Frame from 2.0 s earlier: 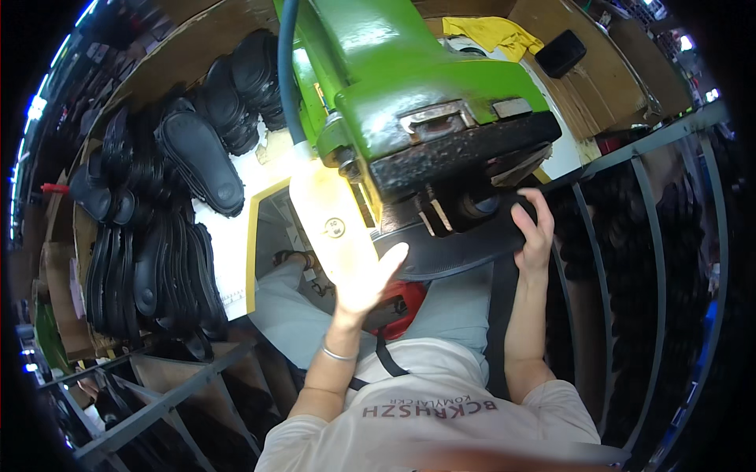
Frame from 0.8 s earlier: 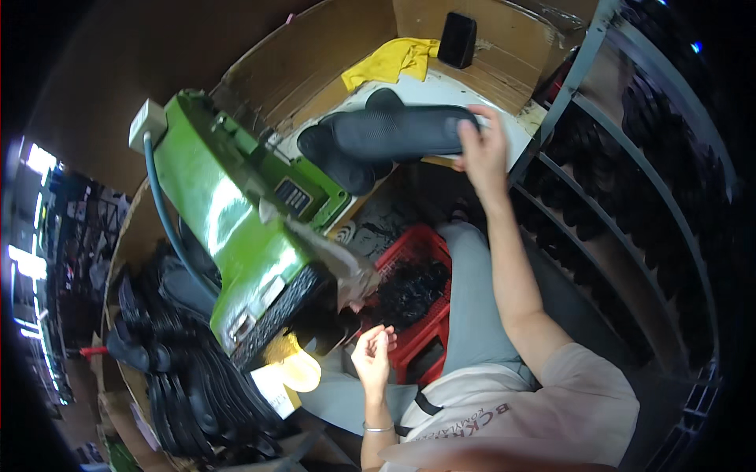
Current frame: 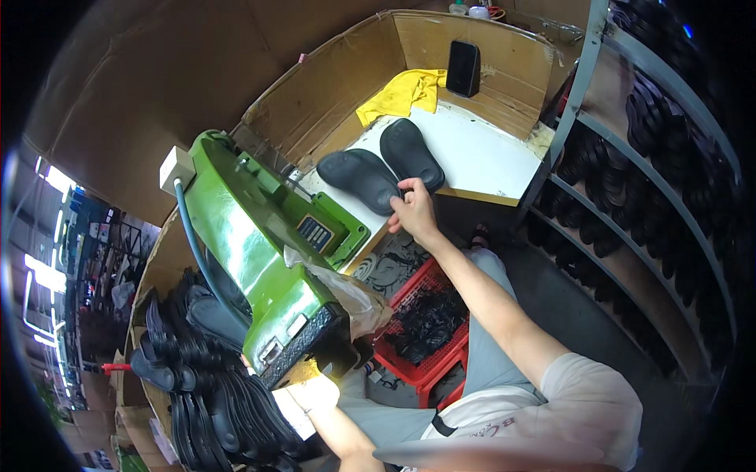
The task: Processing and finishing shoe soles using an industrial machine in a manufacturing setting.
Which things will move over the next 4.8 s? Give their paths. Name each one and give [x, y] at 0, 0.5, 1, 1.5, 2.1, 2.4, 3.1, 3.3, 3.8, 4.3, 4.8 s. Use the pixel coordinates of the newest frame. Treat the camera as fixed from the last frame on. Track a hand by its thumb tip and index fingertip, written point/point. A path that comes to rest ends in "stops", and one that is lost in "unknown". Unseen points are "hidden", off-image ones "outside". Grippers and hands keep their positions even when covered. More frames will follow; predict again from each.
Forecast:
black shoe sole: [216, 319] [247, 358] [376, 398] [422, 363] [377, 365] [385, 363] [368, 376] [371, 390] [427, 363] [409, 351] [389, 378]
left hand: [271, 341]/[261, 335] [266, 391]/[258, 393] [376, 369]/[339, 358] [419, 341]/[415, 335] [361, 373]/[352, 362] [380, 384]/[366, 377] [356, 388]/[340, 382] [372, 407]/[361, 406] [411, 335]/[403, 333] [393, 369]/[379, 360] [405, 393]/[392, 380]
right hand: [393, 199]/[400, 186] [405, 288]/[403, 281] [446, 381]/[433, 359] [478, 383]/[462, 359] [447, 292]/[441, 260] [448, 290]/[440, 258] [433, 307]/[428, 277] [408, 332]/[403, 309] [469, 394]/[453, 368] [461, 282]/[456, 269] [392, 347]/[391, 313]

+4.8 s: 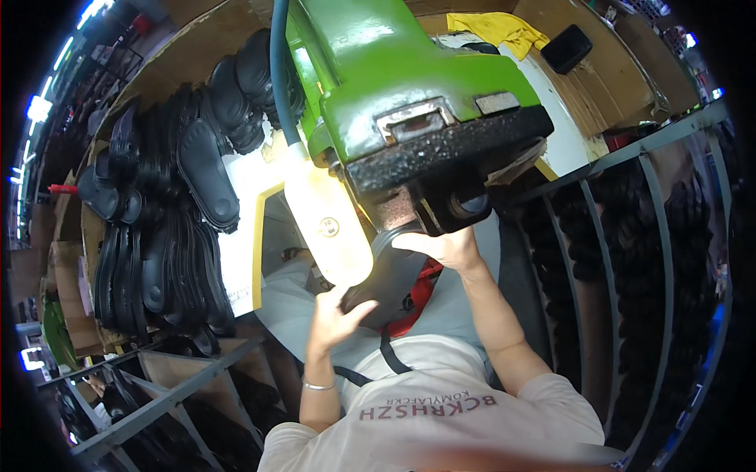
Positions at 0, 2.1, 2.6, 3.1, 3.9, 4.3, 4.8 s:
black shoe sole: [390, 278] [472, 101] [486, 80] [486, 80] hidden hidden hidden
black shoe sole: [208, 173] [205, 170] [219, 265] [430, 278] [417, 254] [389, 276] [409, 281]
left hand: [373, 304]/[364, 283] [232, 206]/[202, 208] [237, 269]/[221, 274] [423, 259]/[418, 253] [367, 262]/[356, 242] [348, 306]/[344, 291] [410, 249]/[397, 246]
right hand: [396, 245]/[415, 206] [473, 128]/[480, 116] [427, 175]/[440, 154] [427, 311]/[422, 284] [489, 231]/[497, 202] [420, 242]/[425, 215] [445, 228]/[454, 192]

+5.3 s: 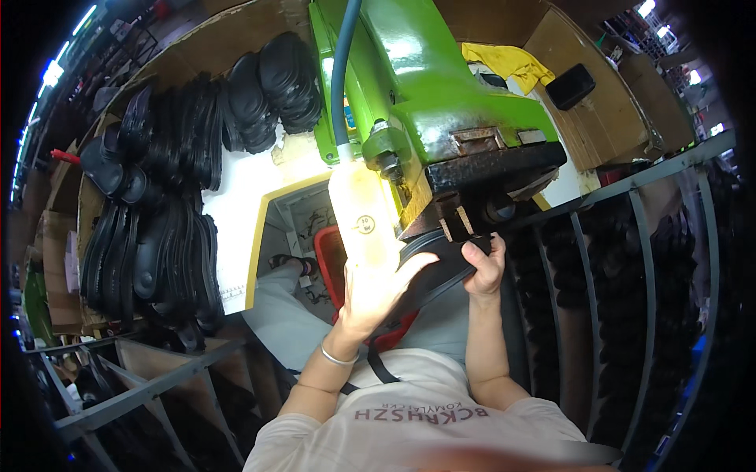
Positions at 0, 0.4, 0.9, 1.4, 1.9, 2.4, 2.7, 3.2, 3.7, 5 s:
black shoe sole: [423, 276] [394, 287] [413, 280] [426, 287] [460, 268] [390, 273] [389, 290] [426, 285] [456, 268] [501, 121]
black shoe sole: [286, 65] [286, 65] [286, 65] [286, 65] [286, 65] [286, 65] [286, 65] [286, 65] [286, 65] [252, 84]
left hand: [400, 269]/[418, 252] [376, 266]/[367, 261] [396, 260]/[390, 248] [407, 256]/[400, 244] [408, 266]/[402, 258] [321, 275]/[315, 262] [362, 320]/[352, 313] [429, 263]/[420, 245] [409, 266]/[398, 245] [277, 89]/[253, 83]
right hand: [463, 246]/[460, 224] [416, 249]/[426, 207] [446, 241]/[453, 228] [414, 318]/[416, 295] [521, 255]/[518, 244] [446, 236]/[447, 212] [402, 255]/[415, 208] [427, 308]/[433, 280] [504, 266]/[512, 252] [510, 142]/[516, 133]

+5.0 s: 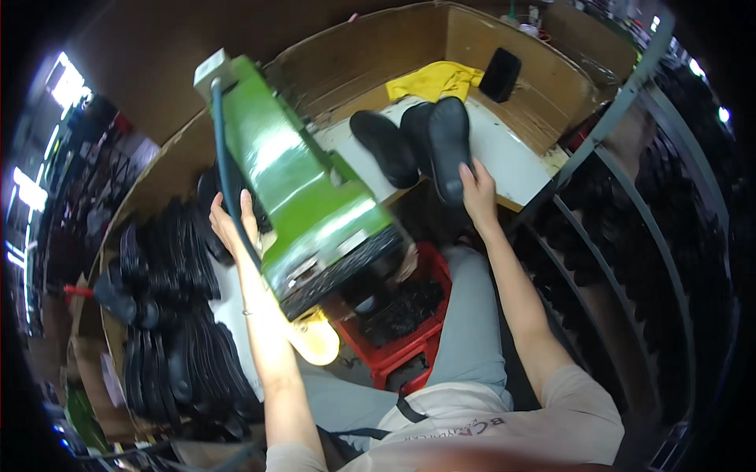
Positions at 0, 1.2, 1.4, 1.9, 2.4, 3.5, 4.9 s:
black shoe sole: [220, 203] [426, 329] [420, 334] [427, 304] [375, 331] [410, 313] [388, 322]
left hand: [244, 196]/[223, 196] [425, 306]/[419, 300] [416, 304]/[411, 298] [398, 312]/[388, 304] [354, 356]/[348, 342] [374, 325]/[371, 304] [372, 333]/[356, 323]
right hand: [464, 166]/[468, 154] [452, 357]/[447, 334] [456, 360]/[451, 333] [486, 238]/[482, 218] [448, 264]/[441, 243] [465, 223]/[461, 193] [445, 264]/[451, 251]

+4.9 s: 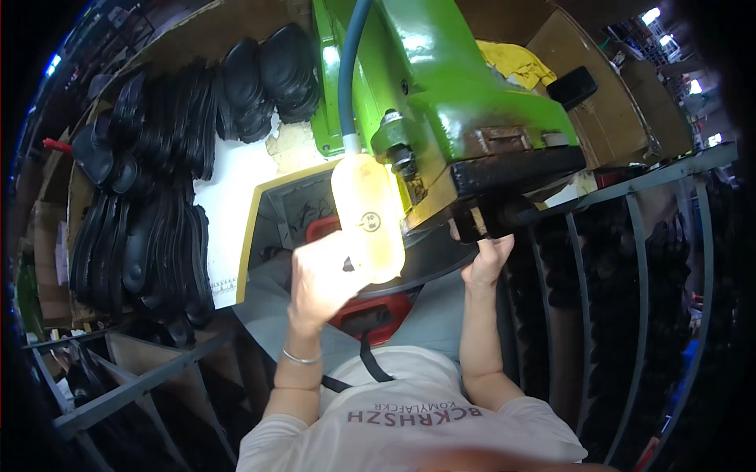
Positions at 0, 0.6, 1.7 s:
black shoe sole: [419, 260] [383, 277] [422, 260]
left hand: [379, 268]/[364, 252] [350, 289]/[329, 276] [408, 253]/[381, 222]
right hand: [471, 222]/[479, 211] [412, 248]/[425, 216] [479, 227]/[489, 222]

